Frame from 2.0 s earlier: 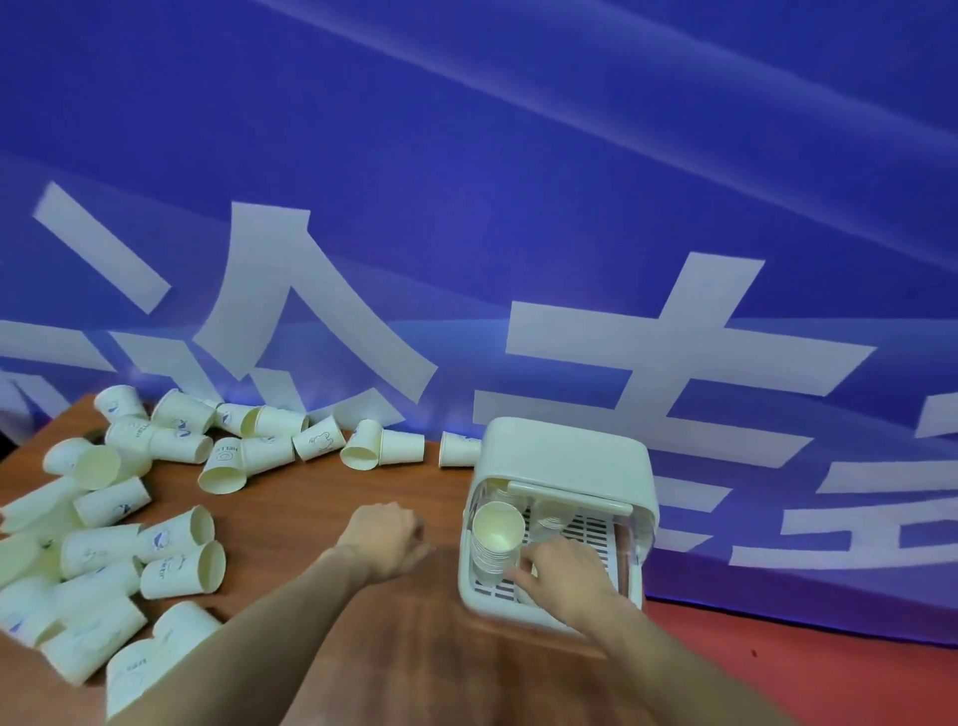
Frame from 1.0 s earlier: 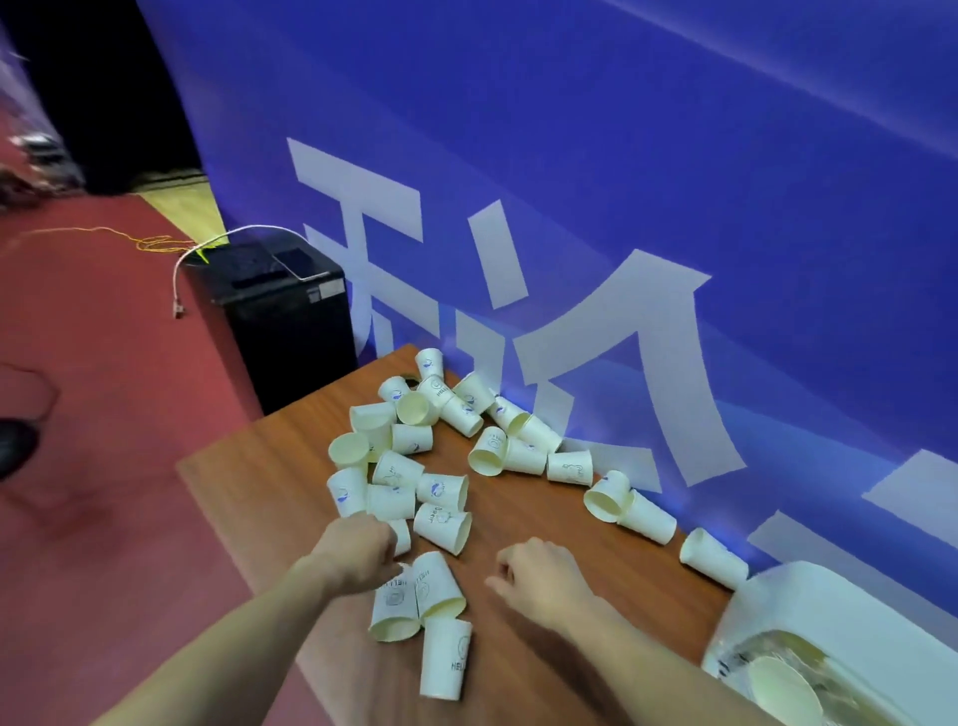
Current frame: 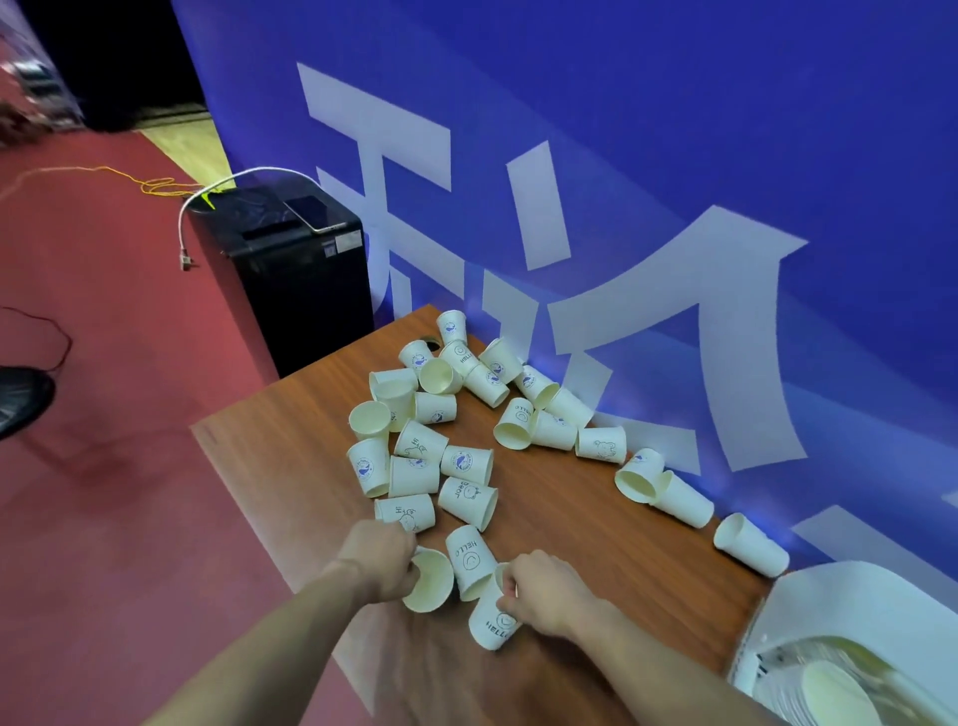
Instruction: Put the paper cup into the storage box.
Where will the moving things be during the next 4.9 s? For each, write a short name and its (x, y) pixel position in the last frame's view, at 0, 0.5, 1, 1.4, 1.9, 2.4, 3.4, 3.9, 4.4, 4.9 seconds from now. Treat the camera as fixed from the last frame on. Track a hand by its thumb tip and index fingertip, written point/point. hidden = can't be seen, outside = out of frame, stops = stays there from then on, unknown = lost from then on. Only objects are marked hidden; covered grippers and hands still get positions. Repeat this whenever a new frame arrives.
white paper cup: (427, 579) (526, 539) (830, 712) outside outside outside hidden hidden hidden hidden
white paper cup with black print: (495, 614) (619, 601) outside outside outside outside outside hidden hidden hidden
left hand: (406, 562)/(390, 566) (518, 522)/(495, 513) (841, 694)/(801, 672) outside outside outside (782, 716)/(738, 700) (745, 631)/(723, 605) (521, 543)/(513, 511) (450, 472)/(452, 453)
right hand: (502, 600)/(514, 600) (626, 581)/(638, 586) outside outside outside outside outside (852, 701)/(851, 686) (629, 577)/(632, 549) (516, 510)/(527, 501)

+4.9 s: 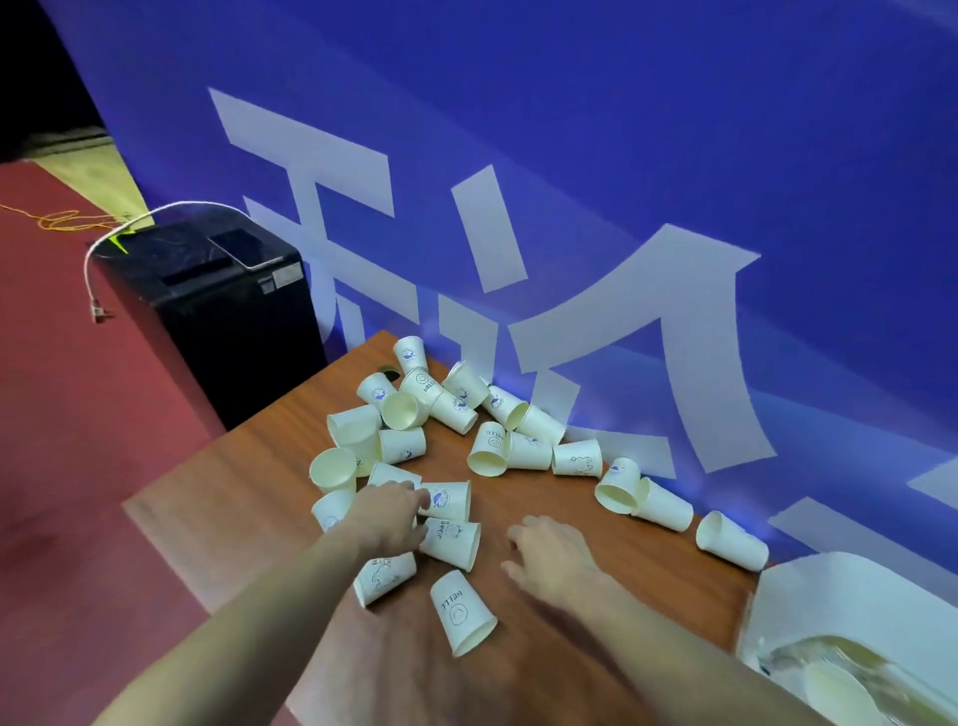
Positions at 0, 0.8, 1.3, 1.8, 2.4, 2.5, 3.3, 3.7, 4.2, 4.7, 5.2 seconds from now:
white paper cup with blue logo: (446, 500) (458, 498) (488, 478) (586, 525) (814, 671) (870, 698) outside outside outside hidden hidden
white paper cup with black lettering: (451, 542) (449, 542) (514, 531) (639, 560) (873, 722) outside outside outside outside outside outside
left hand: (429, 522)/(428, 498) (440, 496)/(459, 491) (467, 480)/(474, 478) (587, 529)/(579, 523) (818, 680)/(795, 662) (868, 717)/(845, 695) outside outside outside/(894, 723) outside/(809, 702) (793, 725)/(773, 681)
right hand: (504, 554)/(514, 541) (464, 549)/(468, 559) (529, 527)/(524, 524) (654, 558)/(652, 554) outside outside outside outside outside outside outside

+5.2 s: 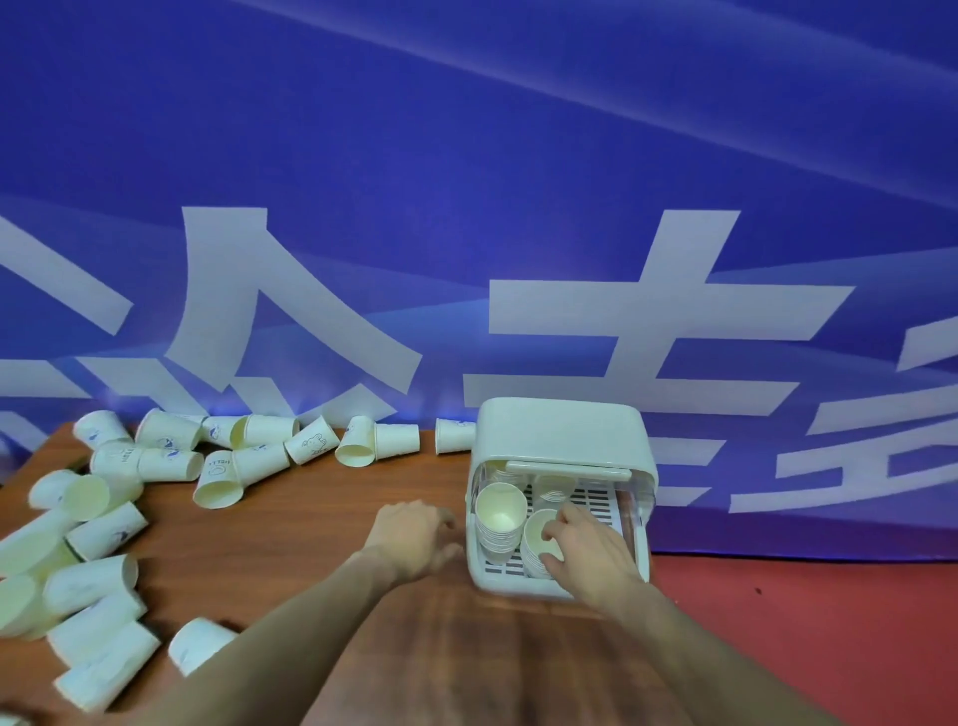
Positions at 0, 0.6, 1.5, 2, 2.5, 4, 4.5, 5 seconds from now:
white paper cup with blue logo: outside outside outside outside (3, 709) (522, 505) (578, 511) (561, 536)
white paper cup with HELLO print: (201, 645) (201, 645) (201, 645) (170, 670) (178, 671) (585, 555) (653, 587) (642, 587)
left hand: (462, 543)/(455, 521) (296, 584)/(281, 558) outside outside outside (520, 510)/(506, 515) (577, 527)/(557, 529) (563, 559)/(540, 558)
right hand: (540, 547)/(542, 528) (358, 553)/(367, 535) (170, 655)/(180, 625) (143, 705)/(197, 649) (189, 624)/(204, 624) (622, 553)/(641, 581) (689, 590)/(716, 620) (675, 589)/(702, 613)

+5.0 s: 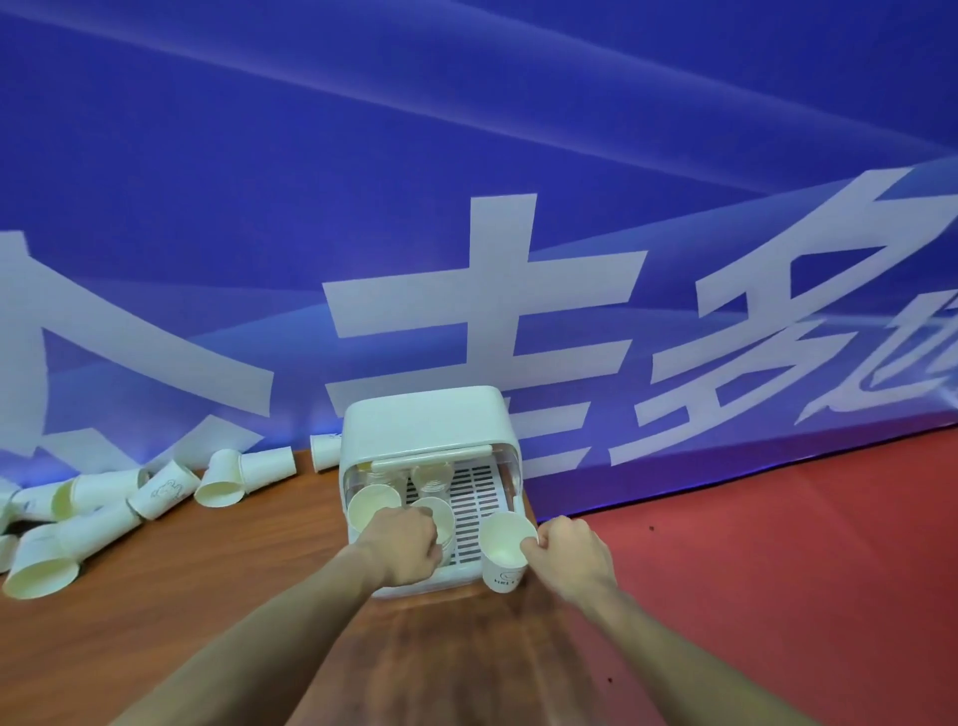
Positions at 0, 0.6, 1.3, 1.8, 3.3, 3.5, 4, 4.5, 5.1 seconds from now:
white paper cup with HELLO print: (506, 549) (438, 491) (427, 521) (425, 521) (436, 494) hidden hidden hidden hidden
stack of white paper cups: (435, 537) (435, 537) (435, 537) (429, 536) (437, 514) hidden hidden hidden hidden
left hand: (437, 543)/(419, 549) (378, 507)/(372, 491) (340, 553)/(335, 539) (391, 552)/(383, 581) (415, 537)/(425, 546) (319, 498)/(322, 514) outside outside outside
right hand: (534, 543)/(555, 558) (468, 480)/(488, 498) (455, 513)/(463, 525) (452, 501)/(452, 507) (449, 519)/(456, 542) (386, 509)/(395, 535) (155, 493)/(183, 510) outside outside

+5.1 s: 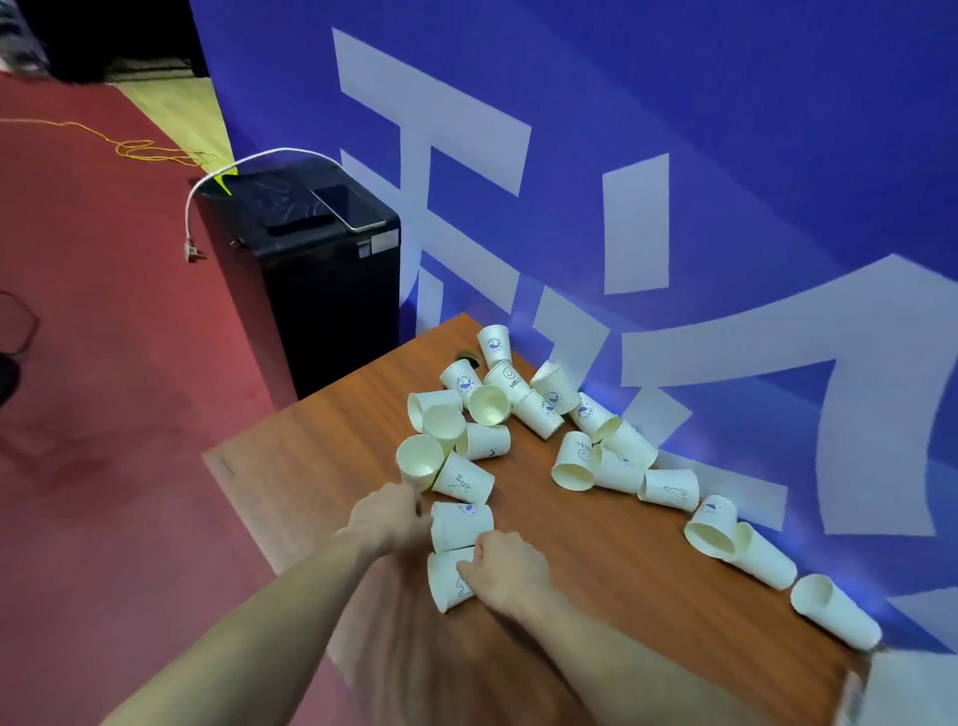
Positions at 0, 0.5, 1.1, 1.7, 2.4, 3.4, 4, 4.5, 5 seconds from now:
white paper cup with blue logo: (461, 525) (465, 516) (552, 508) outside outside outside outside hidden hidden
white paper cup with black drawing: (451, 578) (447, 572) (593, 545) outside outside outside outside outside hidden
left hand: (426, 516)/(409, 531) (445, 524)/(432, 530) (556, 508)/(543, 508) outside outside outside outside outside outside
right hand: (461, 561)/(476, 569) (444, 559)/(466, 554) (632, 546)/(634, 555) outside outside outside outside outside outside

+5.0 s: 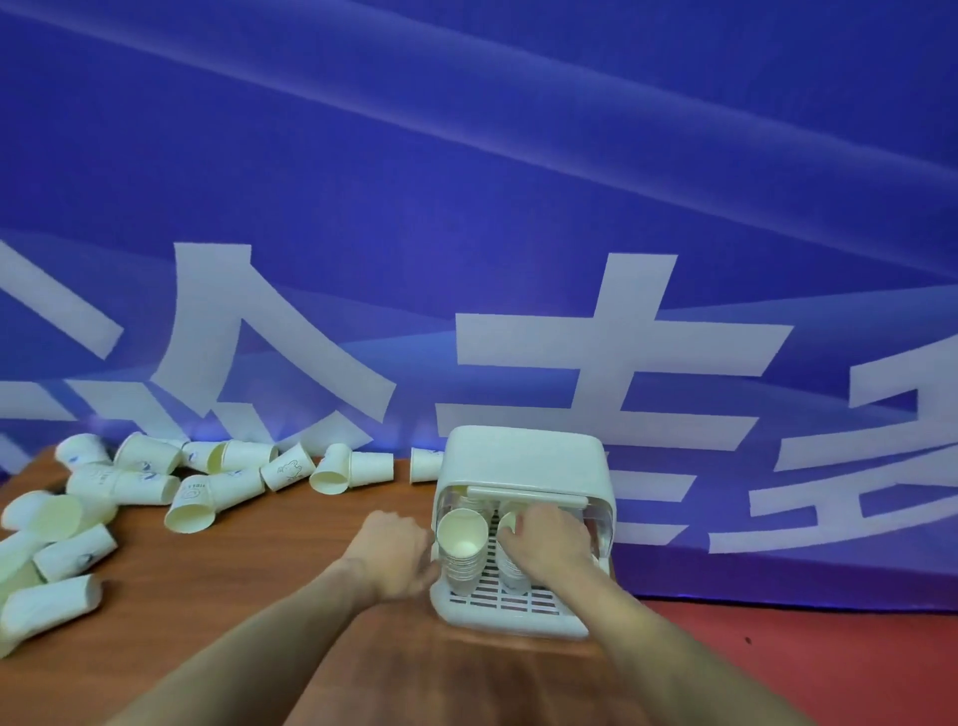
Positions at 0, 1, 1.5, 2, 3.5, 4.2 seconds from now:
white paper cup: hidden hidden outside outside (303, 514) (563, 543)
white paper cup with black drawing: (49, 606) (49, 606) (49, 606) (29, 618) (368, 520) (637, 584)
left hand: (440, 559)/(410, 562) outside outside outside (279, 526)/(273, 530) (553, 564)/(534, 569)
right hand: (505, 525)/(520, 537) (30, 540)/(57, 546) outside outside/(1, 606) (368, 511)/(381, 522) (667, 584)/(679, 616)

